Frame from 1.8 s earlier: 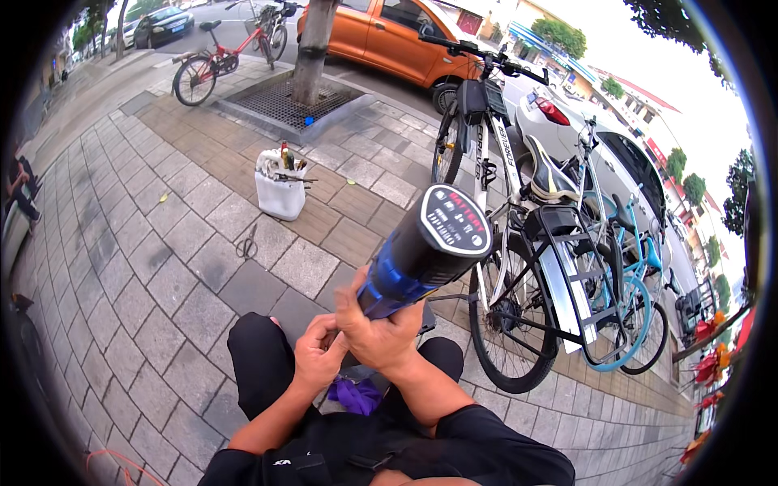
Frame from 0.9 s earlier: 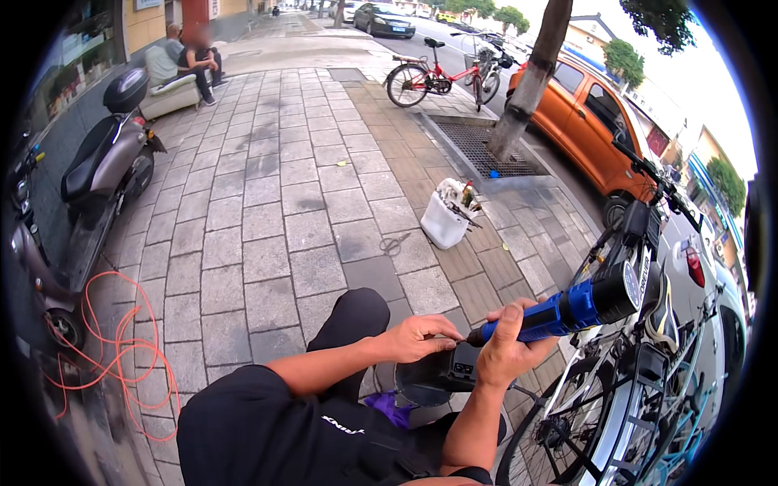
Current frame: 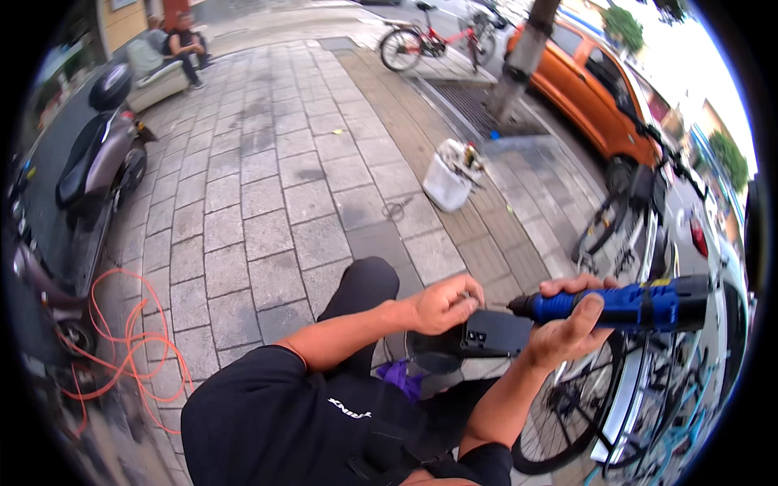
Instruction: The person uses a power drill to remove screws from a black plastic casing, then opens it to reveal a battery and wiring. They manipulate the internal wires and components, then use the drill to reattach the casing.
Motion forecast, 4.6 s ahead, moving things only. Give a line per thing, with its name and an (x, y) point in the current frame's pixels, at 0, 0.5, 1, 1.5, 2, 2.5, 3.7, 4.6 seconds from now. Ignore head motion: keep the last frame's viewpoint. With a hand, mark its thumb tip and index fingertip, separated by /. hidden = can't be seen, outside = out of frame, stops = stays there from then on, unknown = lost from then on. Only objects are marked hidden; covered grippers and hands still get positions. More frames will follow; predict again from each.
blue and black power drill: (614, 307) (641, 337) (629, 352) (628, 333) (628, 337) (631, 337) (642, 367) (634, 358)
black plastic battery casing lid: (494, 334) (494, 334) (494, 334) (500, 337) (501, 339) (483, 347) hidden hidden
left hand: (472, 305)/(479, 301) (456, 247)/(470, 251) (511, 315)/(517, 297) (512, 328)/(516, 316) (511, 329)/(514, 320) (514, 354)/(521, 340) (514, 353)/(514, 352) (532, 350)/(537, 340)
right hand: (596, 297)/(610, 273) (638, 324)/(640, 314) (616, 340)/(621, 330) (592, 315)/(616, 321) (595, 322)/(616, 322) (588, 326)/(610, 323) (640, 357)/(650, 337) (639, 354)/(641, 336)

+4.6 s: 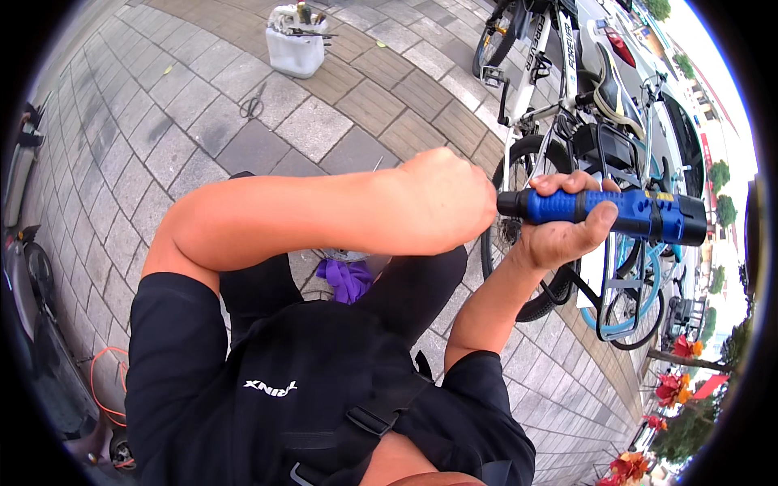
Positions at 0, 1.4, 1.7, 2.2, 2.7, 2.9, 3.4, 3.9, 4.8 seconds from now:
blue and black power drill: (608, 211) (566, 171) (570, 155) (589, 150) (597, 138) (592, 139) (612, 209) (577, 228) (497, 184)
black plastic battery casing lid: hidden (382, 218) (386, 224) (386, 218) (384, 216) (381, 215) (384, 212) (393, 205) (350, 158)
left hand: (454, 217)/(456, 201) (401, 171)/(405, 165) (421, 209)/(427, 182) (418, 205)/(423, 181) (417, 202)/(429, 179) (416, 200)/(427, 179) (434, 183)/(432, 177) (454, 161)/(456, 154) (362, 88)/(376, 103)
right hand: (616, 212)/(607, 175) (559, 149)/(566, 124) (514, 121)/(566, 122) (518, 124)/(550, 109) (509, 123)/(546, 103) (516, 122)/(546, 104) (598, 195)/(603, 164) (601, 228)/(582, 198) (521, 168)/(498, 167)

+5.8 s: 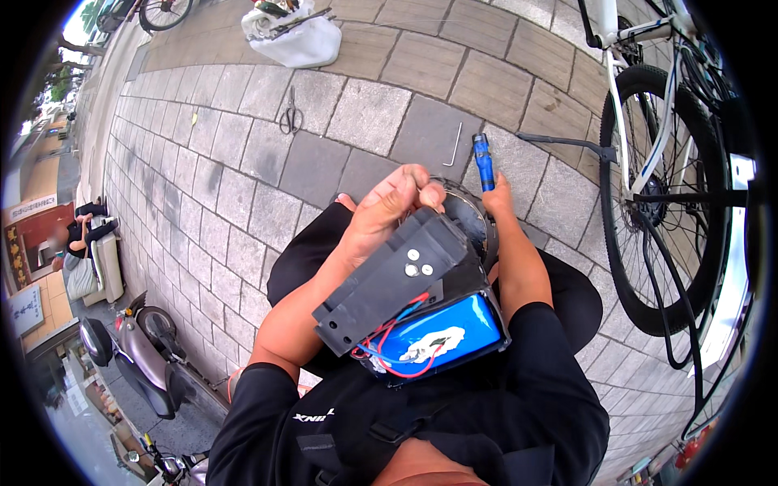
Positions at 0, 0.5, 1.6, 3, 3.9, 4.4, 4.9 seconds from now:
blue and black power drill: (484, 164) hidden (356, 197) hidden hidden hidden hidden
black plastic battery casing lid: (389, 279) (405, 227) (444, 292) (393, 217) (381, 231) (376, 234) (363, 245)
left hand: (398, 180)/(421, 180) (404, 165)/(431, 157) (376, 193)/(384, 193) (331, 213)/(385, 203) (312, 229)/(368, 212) (308, 229)/(360, 219) (300, 232)/(358, 221)
right hand: (488, 190)/(500, 171) (480, 153)/(442, 103) (523, 311)/(517, 168) (475, 197)/(452, 153) (478, 260)/(456, 162) (459, 266)/(455, 178) (433, 292)/(432, 263)

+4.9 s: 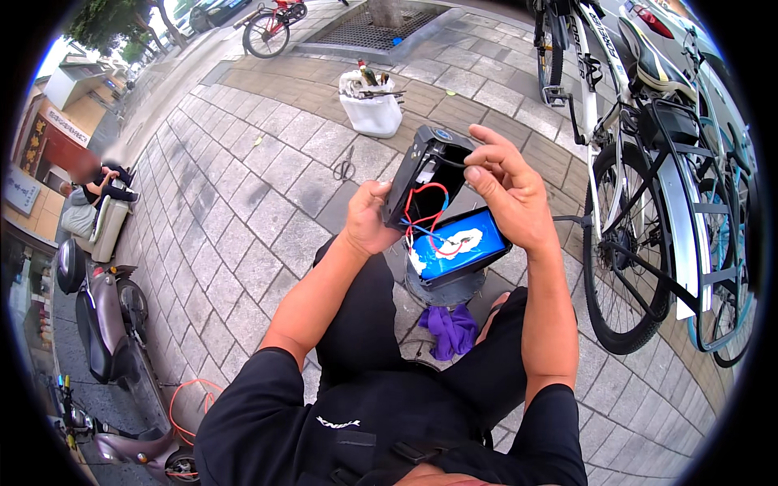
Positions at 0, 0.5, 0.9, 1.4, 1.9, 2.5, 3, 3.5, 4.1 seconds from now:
black plastic battery casing lid: (428, 177) (401, 175) (392, 180) (377, 189) (365, 197) (362, 205) (368, 204) (348, 195) (364, 209)
left hand: (381, 180)/(420, 180) (370, 185)/(420, 169) (373, 171)/(414, 167) (392, 189)/(416, 176) (300, 164)/(388, 154) (307, 179)/(363, 158) (293, 180)/(363, 162) (289, 198)/(386, 179) (312, 174)/(392, 171)
right hand: (470, 176)/(470, 163) (444, 256)/(449, 247) (440, 192)/(448, 182) (419, 186)/(419, 171) (417, 184)/(413, 178) (490, 171)/(488, 168) (505, 174)/(504, 169) (534, 184)/(536, 180) (526, 175)/(528, 172)

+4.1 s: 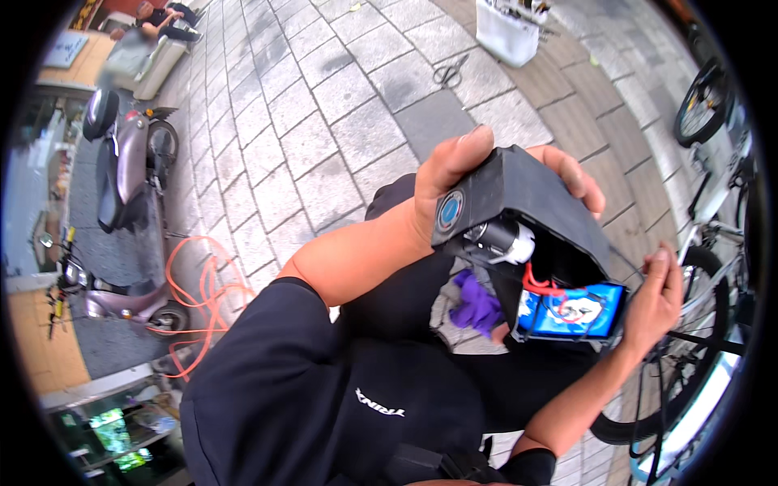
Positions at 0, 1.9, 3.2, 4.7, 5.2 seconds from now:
black plastic battery casing lid: (523, 225) (526, 202) (544, 201) (522, 327) (526, 332)
left hand: (465, 113)/(585, 189) (451, 108)/(598, 207) (490, 100)/(578, 149) (470, 335)/(488, 335) (475, 345)/(484, 352)

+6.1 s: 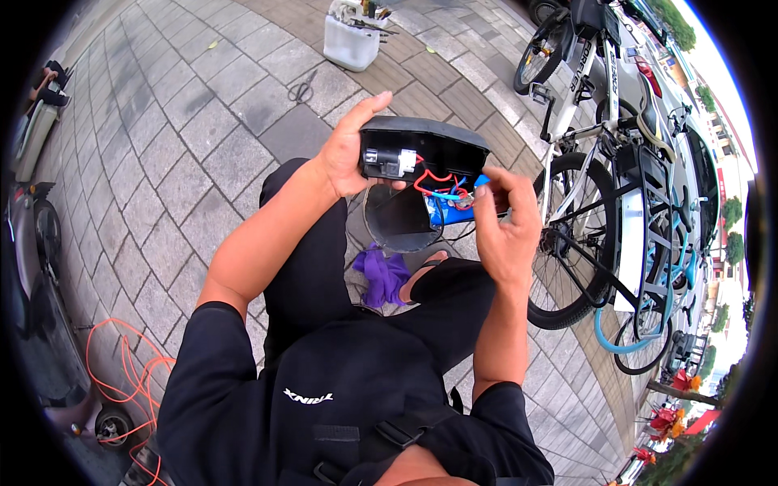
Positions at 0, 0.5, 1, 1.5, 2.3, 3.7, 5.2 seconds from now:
black plastic battery casing lid: (424, 151) (425, 147) (424, 147) (426, 146) (436, 117) (424, 128) (419, 143)
left hand: (382, 93)/(420, 131) (384, 86)/(416, 129) (383, 88)/(414, 128) (372, 82)/(418, 130) (377, 86)/(430, 113) (373, 119)/(391, 92) (371, 109)/(394, 121)
right hand: (481, 194)/(485, 172) (460, 194)/(468, 177) (444, 210)/(456, 194) (450, 184)/(459, 166) (423, 155)/(441, 114) (427, 167)/(440, 144) (451, 161)/(456, 148)

